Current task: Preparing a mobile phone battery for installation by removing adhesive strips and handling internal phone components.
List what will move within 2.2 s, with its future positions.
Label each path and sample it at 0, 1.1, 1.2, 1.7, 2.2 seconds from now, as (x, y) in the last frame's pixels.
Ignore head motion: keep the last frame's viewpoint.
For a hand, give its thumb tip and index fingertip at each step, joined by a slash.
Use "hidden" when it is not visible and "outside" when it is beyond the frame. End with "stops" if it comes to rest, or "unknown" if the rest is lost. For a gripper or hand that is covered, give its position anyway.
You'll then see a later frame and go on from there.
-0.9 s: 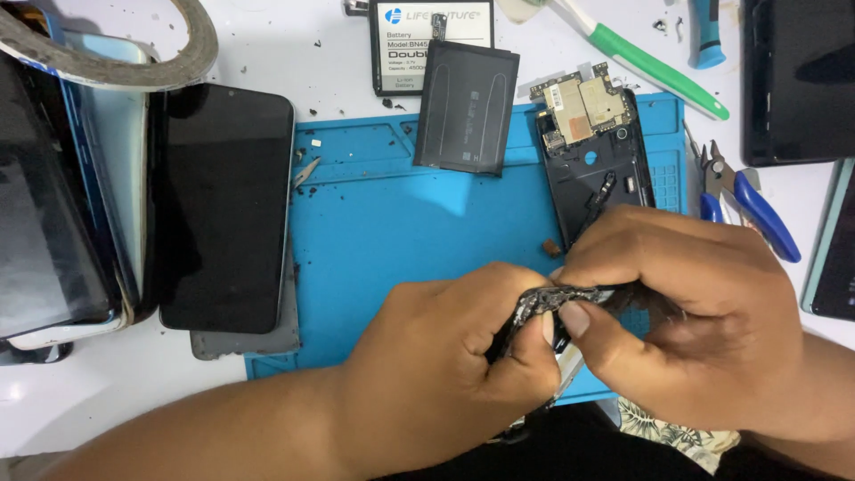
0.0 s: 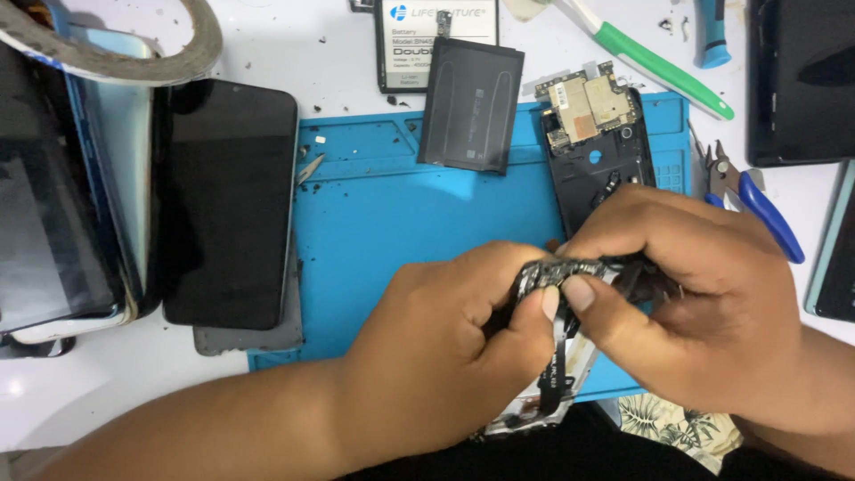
disassembled phone frame with black flex cable: (561, 345) (563, 336) (566, 336) (564, 331) (590, 345)
left hand: (539, 299)/(543, 299) (535, 285)/(554, 294) (536, 282)/(561, 289) (534, 277)/(566, 288) (539, 284)/(596, 249)
right hand: (567, 275)/(561, 267) (588, 255)/(560, 227) (592, 262)/(561, 226) (593, 259)/(566, 227) (614, 244)/(572, 214)

